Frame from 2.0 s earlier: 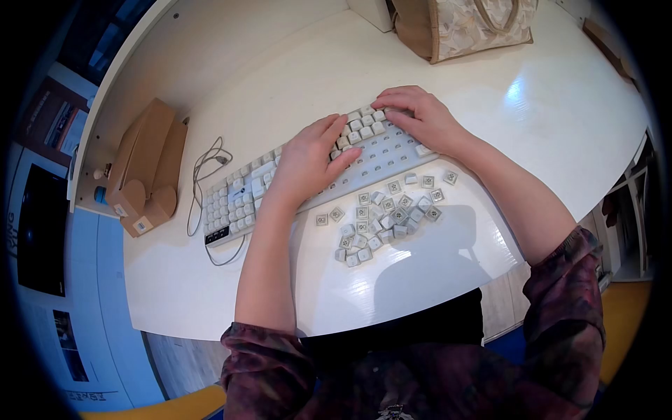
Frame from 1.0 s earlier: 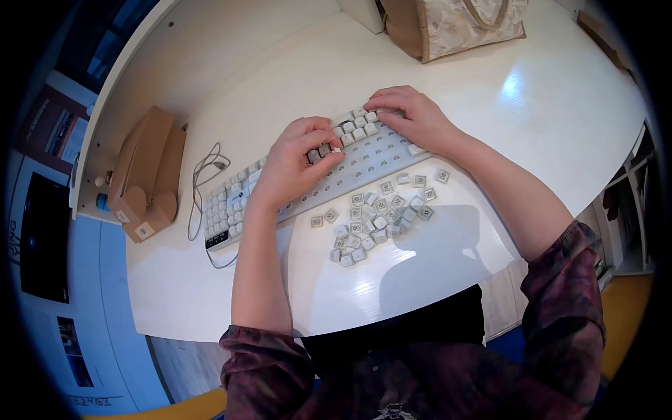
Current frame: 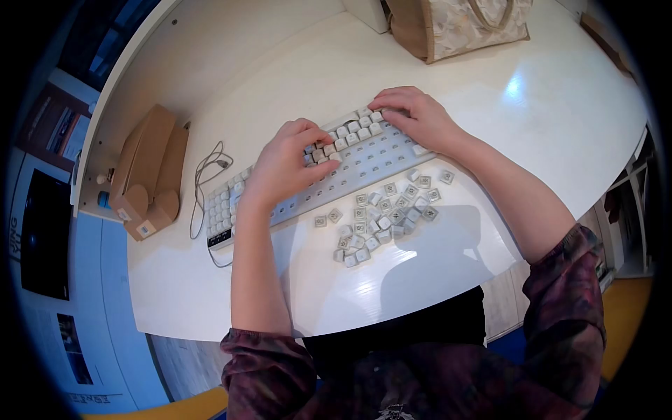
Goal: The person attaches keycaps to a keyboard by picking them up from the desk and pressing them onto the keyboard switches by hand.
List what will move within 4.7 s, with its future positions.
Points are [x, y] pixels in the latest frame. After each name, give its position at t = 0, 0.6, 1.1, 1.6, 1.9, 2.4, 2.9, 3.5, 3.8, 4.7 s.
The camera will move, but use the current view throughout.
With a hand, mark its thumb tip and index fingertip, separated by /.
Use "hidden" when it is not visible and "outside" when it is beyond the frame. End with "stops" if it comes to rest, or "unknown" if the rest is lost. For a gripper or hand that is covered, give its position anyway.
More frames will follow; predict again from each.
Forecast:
left hand: [332, 165]/[327, 143] [332, 155]/[319, 119] [337, 158]/[323, 120] [339, 157]/[325, 118] stops
right hand: [386, 114]/[374, 108] [377, 132]/[375, 103] [378, 135]/[378, 104] [377, 138]/[377, 105] [377, 135]/[378, 103] [375, 131]/[377, 101] [375, 135]/[376, 101] [374, 132]/[378, 106] [376, 133]/[373, 101] [374, 112]/[372, 103]

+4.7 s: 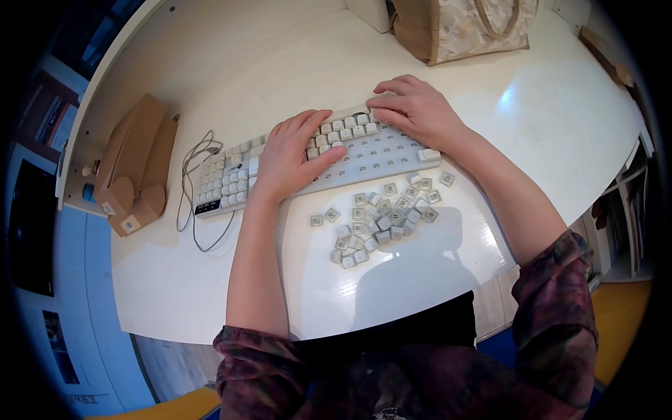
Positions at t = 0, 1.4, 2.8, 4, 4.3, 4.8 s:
right hand: [376, 111]/[372, 102] [383, 119]/[383, 102] [417, 89]/[421, 83] [373, 138]/[372, 113] [372, 123]/[372, 115] [399, 100]/[398, 95]

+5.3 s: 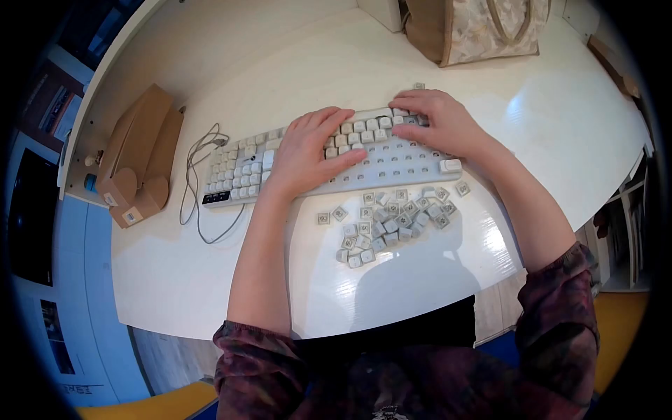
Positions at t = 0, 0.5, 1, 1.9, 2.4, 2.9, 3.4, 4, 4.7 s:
white mechanical keyboard: [331, 156] [331, 156] [331, 156] [331, 156] [334, 155] [335, 156] [336, 152] [336, 153] [345, 151]
left hand: [361, 156]/[348, 112] [358, 153]/[347, 113] [357, 153]/[346, 112] [366, 153]/[349, 108] [366, 151]/[349, 111] [368, 149]/[354, 108] [367, 146]/[360, 109] [365, 145]/[360, 111] [340, 128]/[338, 108]
right hand: [398, 119]/[395, 102] [391, 113]/[395, 110] [429, 80]/[430, 78] [375, 139]/[376, 111] [372, 133]/[372, 116] [372, 133]/[380, 117] [374, 134]/[378, 115] [371, 135]/[372, 111] [372, 142]/[371, 109]

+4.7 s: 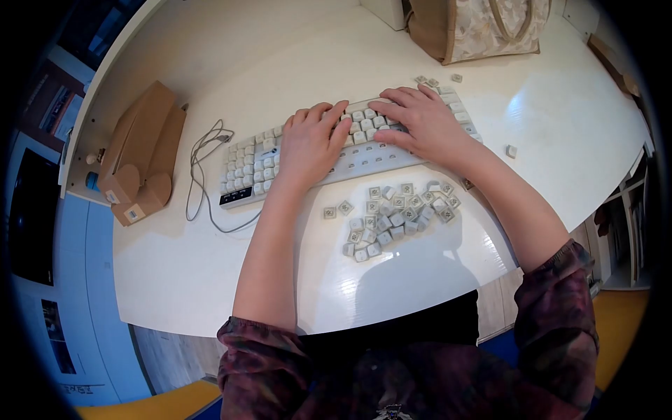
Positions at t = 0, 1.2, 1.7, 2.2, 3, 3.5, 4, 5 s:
white mechanical keyboard: [350, 146] [348, 146] [348, 146] [352, 147] [353, 147] [350, 146] [356, 147] [364, 148]
white keycap: hidden [386, 122] [391, 182] stops
right hand: [377, 137]/[375, 105] [384, 127]/[390, 122] [388, 151]/[392, 146] [375, 145]/[370, 112] [376, 133]/[373, 122] [360, 186]/[365, 177] [373, 146]/[368, 113] [375, 131]/[370, 119]

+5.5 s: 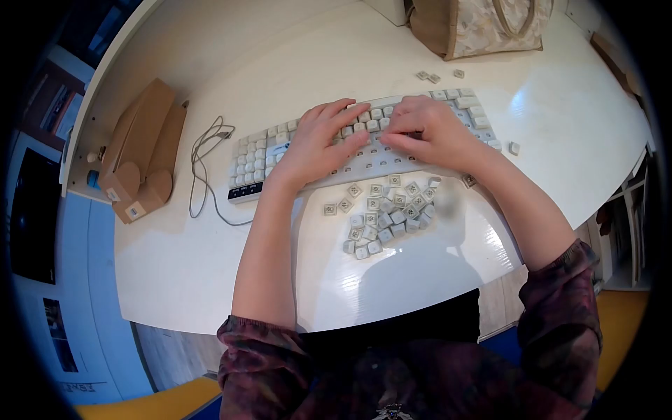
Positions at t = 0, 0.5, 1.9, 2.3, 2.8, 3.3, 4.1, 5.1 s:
white mechanical keyboard: [362, 143] [363, 142] [385, 136] stops
white keycap: [386, 133] [421, 176] stops
white keycap: hidden hidden hidden [390, 118] [382, 180] stops
left hand: [364, 139]/[363, 105] [344, 127]/[341, 107] [351, 122]/[344, 103] stops
right hand: [389, 143]/[394, 143] [392, 150]/[399, 146] [386, 122]/[380, 110] [392, 124]/[395, 118] [379, 131]/[380, 111] [375, 131]/[369, 114] [377, 134]/[368, 113] [378, 124]/[383, 118]

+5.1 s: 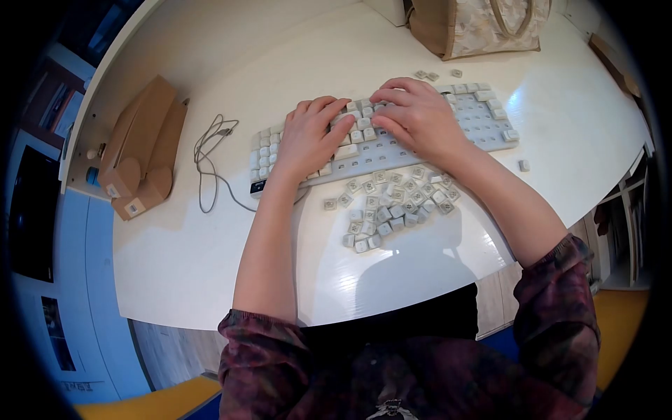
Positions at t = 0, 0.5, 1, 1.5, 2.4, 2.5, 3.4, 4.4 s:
right hand: [375, 122]/[381, 116] [363, 171]/[372, 156] [373, 140]/[368, 109] [370, 136]/[366, 111] [358, 166]/[366, 158] [364, 148]/[368, 140] [371, 140]/[363, 121] [361, 167]/[363, 161]

